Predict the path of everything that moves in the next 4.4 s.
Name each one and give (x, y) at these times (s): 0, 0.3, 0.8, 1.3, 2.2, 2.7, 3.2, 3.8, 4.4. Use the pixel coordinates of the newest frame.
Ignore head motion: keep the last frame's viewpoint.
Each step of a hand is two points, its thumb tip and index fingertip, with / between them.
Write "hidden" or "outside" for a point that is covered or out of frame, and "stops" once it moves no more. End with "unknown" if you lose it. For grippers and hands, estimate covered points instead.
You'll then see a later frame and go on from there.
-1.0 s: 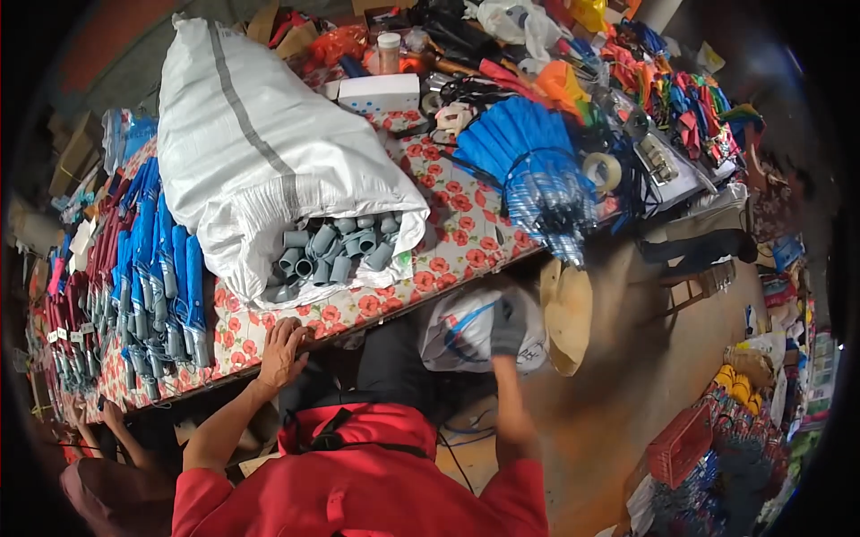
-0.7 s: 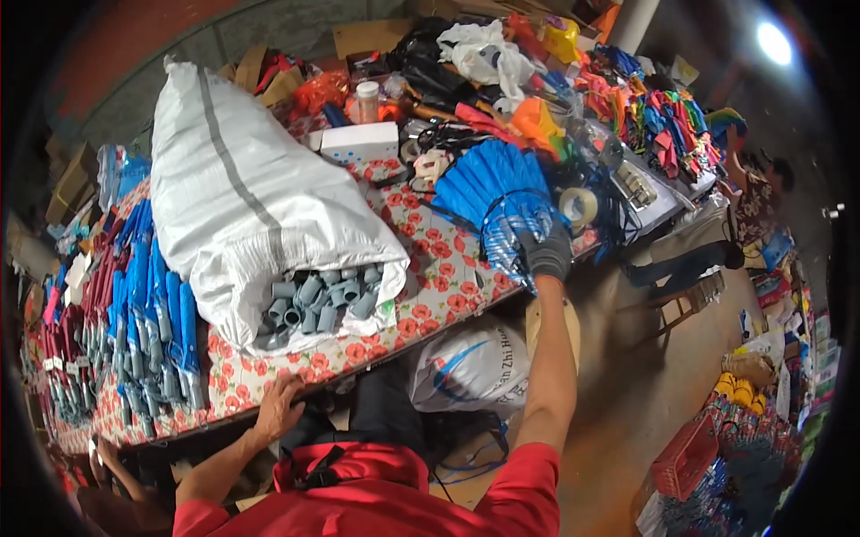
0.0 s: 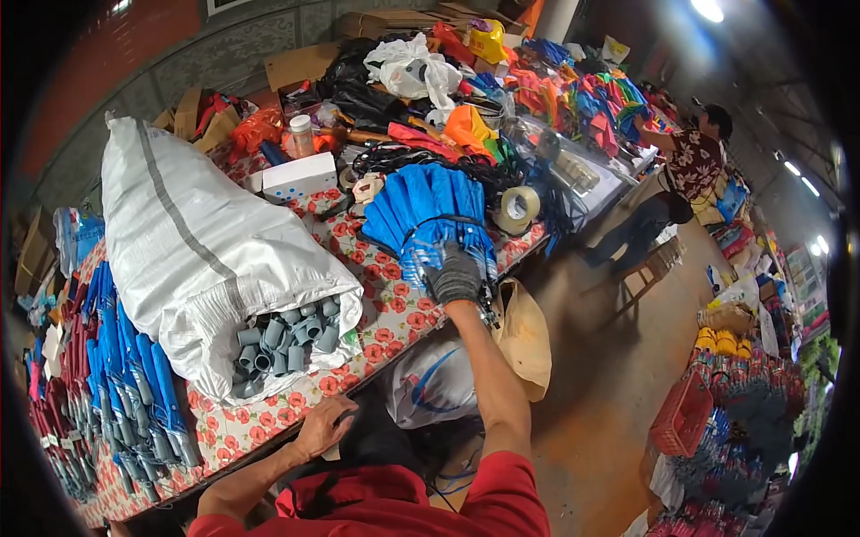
bundle of blue folded umbrellas: (437, 228) (427, 235) (426, 235) (431, 237) (442, 237) (431, 239) (418, 242) (394, 240) (389, 236)
black tie strap: (439, 217) (431, 227) (430, 227) (433, 226) (444, 234) (429, 238) (375, 230) (326, 254) (315, 257)
left hand: (349, 421)/(352, 409) (345, 426)/(349, 415) (348, 385)/(350, 370) (381, 319)/(382, 306) (394, 262)/(400, 263) (384, 258)/(387, 264) (380, 246)/(377, 260) (337, 258)/(339, 269) (291, 251)/(296, 265)
right hand: (425, 270)/(450, 246) (419, 285)/(428, 263) (420, 284)/(433, 260) (461, 262)/(488, 243) (480, 272)/(498, 260) (476, 279)/(486, 269) (450, 286)/(443, 272) (451, 269)/(465, 257) (378, 250)/(379, 242)

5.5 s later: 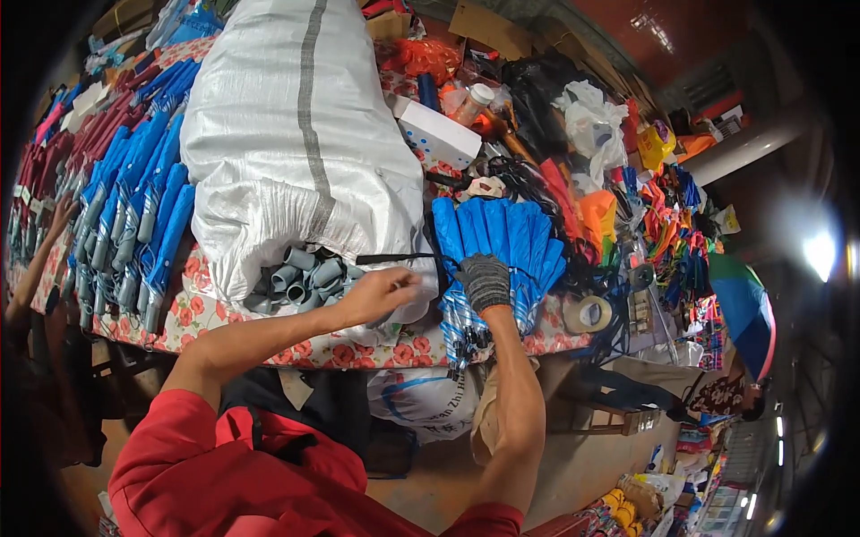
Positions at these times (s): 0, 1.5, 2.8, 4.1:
black tie strap: (410, 256) (460, 244) (435, 320) (408, 341)
left hand: (411, 284)/(413, 282) (454, 288)/(461, 278) (427, 317)/(421, 304) (310, 394)/(327, 378)
right hand: (460, 275)/(467, 269) (480, 275)/(478, 269) (585, 292)/(579, 291) (499, 380)/(502, 380)

